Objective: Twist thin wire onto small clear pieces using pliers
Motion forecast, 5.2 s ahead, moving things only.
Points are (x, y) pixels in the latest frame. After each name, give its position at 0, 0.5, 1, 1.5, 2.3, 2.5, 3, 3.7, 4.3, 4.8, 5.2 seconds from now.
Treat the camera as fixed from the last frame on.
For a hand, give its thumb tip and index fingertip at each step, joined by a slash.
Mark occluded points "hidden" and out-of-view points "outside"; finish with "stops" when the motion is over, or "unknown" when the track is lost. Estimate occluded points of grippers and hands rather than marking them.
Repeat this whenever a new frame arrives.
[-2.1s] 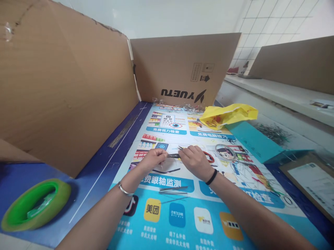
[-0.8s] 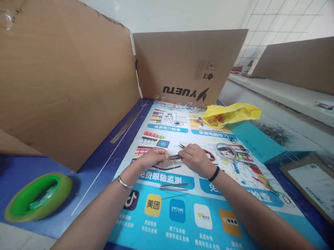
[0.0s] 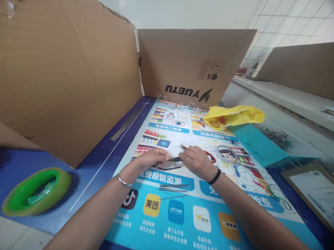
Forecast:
small yellow-handled pliers: (178, 159) (181, 157) (183, 157) (183, 157) (184, 152) (184, 153) (182, 156) (188, 151) (187, 151) (188, 151) (186, 155)
small clear piece with thin wire: (165, 167) (168, 161) (168, 160) (168, 160) (164, 153) (165, 154) (167, 158) (170, 158) (169, 157) stops
left hand: (169, 160)/(167, 163) (170, 154)/(168, 158) (171, 153)/(168, 157) (171, 154)/(169, 156) (164, 144)/(162, 148) (163, 143)/(162, 147) (168, 147)/(167, 150) (171, 150)/(169, 153) (170, 150)/(169, 152) (169, 150)/(167, 153) (169, 150)/(166, 152)
right hand: (183, 158)/(180, 158) (181, 158)/(180, 160) (180, 159)/(181, 163) (181, 159)/(180, 160) (180, 153)/(182, 156) (175, 156)/(180, 154) (174, 160)/(178, 155) (180, 153)/(183, 152) (178, 155)/(182, 152) (184, 154)/(187, 156) (182, 157)/(186, 160)

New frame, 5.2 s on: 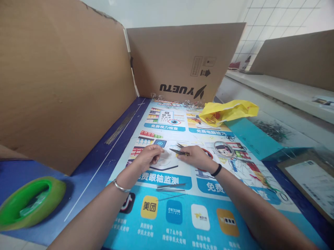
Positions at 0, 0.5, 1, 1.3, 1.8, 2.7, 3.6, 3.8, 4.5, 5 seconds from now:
small yellow-handled pliers: (183, 153) (180, 153) (180, 155) (179, 157) (178, 158) (180, 157) (180, 157) (180, 158) (177, 160) (177, 160)
small clear piece with thin wire: (163, 157) (163, 156) (164, 154) (164, 157) (163, 163) (166, 164) (165, 163) (164, 163) (163, 166) (163, 166)
left hand: (164, 150)/(162, 152) (164, 148)/(162, 151) (164, 148)/(164, 147) (165, 151)/(161, 154) (168, 157)/(165, 158) (170, 159)/(170, 162) (169, 157)/(167, 159) (168, 158)/(166, 160) (167, 161)/(166, 162) (167, 161)/(165, 162)
right hand: (179, 156)/(182, 159) (177, 156)/(184, 161) (177, 159)/(180, 163) (177, 161)/(181, 165) (177, 163)/(183, 166) (176, 161)/(184, 166) (178, 162)/(180, 164) (178, 164)/(177, 163) (176, 163)/(175, 162) (175, 164)/(176, 162)

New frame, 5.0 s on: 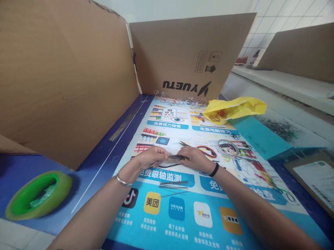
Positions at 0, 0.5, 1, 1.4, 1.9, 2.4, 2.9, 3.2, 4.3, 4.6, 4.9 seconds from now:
small clear piece with thin wire: (165, 163) (165, 162) (167, 159) (166, 160) (166, 159) (166, 159) (166, 159) (166, 159) stops
left hand: (169, 159)/(168, 159) (170, 155)/(167, 157) (170, 153)/(169, 155) (170, 153)/(168, 155) (171, 153)/(168, 156) (168, 152)/(167, 155) (168, 152)/(167, 155) (167, 151)/(166, 155) (170, 150)/(168, 154) stops
right hand: (178, 162)/(178, 160) (178, 159)/(181, 161) (178, 158)/(181, 160) (178, 158)/(181, 159) (179, 156)/(180, 156) (181, 155)/(182, 156) (180, 156)/(182, 157) (179, 157)/(181, 158) stops

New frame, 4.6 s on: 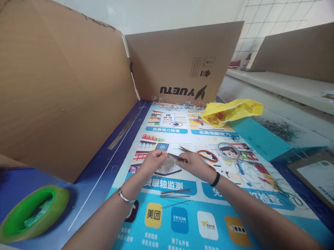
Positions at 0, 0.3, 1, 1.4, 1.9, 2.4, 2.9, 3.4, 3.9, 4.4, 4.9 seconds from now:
left hand: (169, 155)/(167, 159) (170, 156)/(167, 159) (168, 157)/(166, 160) (167, 157)/(166, 160) (167, 157)/(166, 159) (167, 157)/(166, 160) (170, 157)/(168, 161) (169, 161)/(168, 164) (169, 162)/(168, 164) (173, 164)/(170, 168) (174, 160)/(173, 164)
right hand: (178, 162)/(182, 167) (178, 162)/(181, 165) (179, 162)/(182, 163) (180, 161)/(181, 163) (179, 162)/(182, 166) (179, 162)/(182, 165) (179, 162)/(182, 164) (180, 165)/(181, 167) (180, 163)/(183, 164) (175, 159)/(174, 161) (175, 160)/(175, 160)

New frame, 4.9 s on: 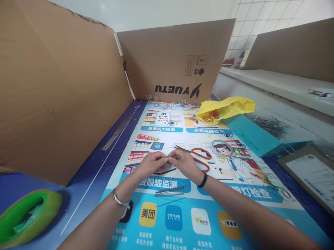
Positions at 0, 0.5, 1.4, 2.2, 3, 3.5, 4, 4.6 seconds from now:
small clear piece with thin wire: (166, 164) (166, 164) (165, 165) (166, 164) (166, 164) (165, 163) (166, 163) (155, 157)
left hand: (168, 159)/(167, 163) (163, 158)/(167, 159) (163, 158)/(165, 161) (164, 158)/(166, 160) (164, 157)/(166, 159) (165, 156)/(165, 160) (165, 156)/(165, 161) (151, 145)/(151, 150)
right hand: (169, 159)/(169, 159) (170, 160)/(166, 160) (170, 160)/(166, 161) (170, 158)/(168, 159) (171, 159)/(167, 160) (171, 157)/(171, 159) (171, 155)/(169, 158) (178, 168)/(177, 158)

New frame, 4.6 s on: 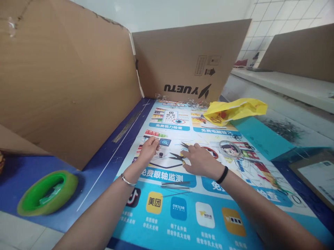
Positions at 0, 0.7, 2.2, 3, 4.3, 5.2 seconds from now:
small yellow-handled pliers: (180, 158) (183, 155) (185, 148) (189, 146) (177, 154) (168, 146)
small clear piece with thin wire: (162, 151) (164, 151) (170, 156) (166, 154) (153, 152) (156, 150)
left hand: (159, 140)/(158, 145) (160, 140)/(160, 145) (171, 146)/(172, 152) (167, 145)/(164, 151) (150, 134)/(151, 140) (153, 137)/(153, 142)
right hand: (184, 164)/(183, 155) (188, 162)/(187, 158) (177, 149)/(178, 153) (179, 145)/(183, 146) (171, 157)/(172, 151) (165, 147)/(172, 146)

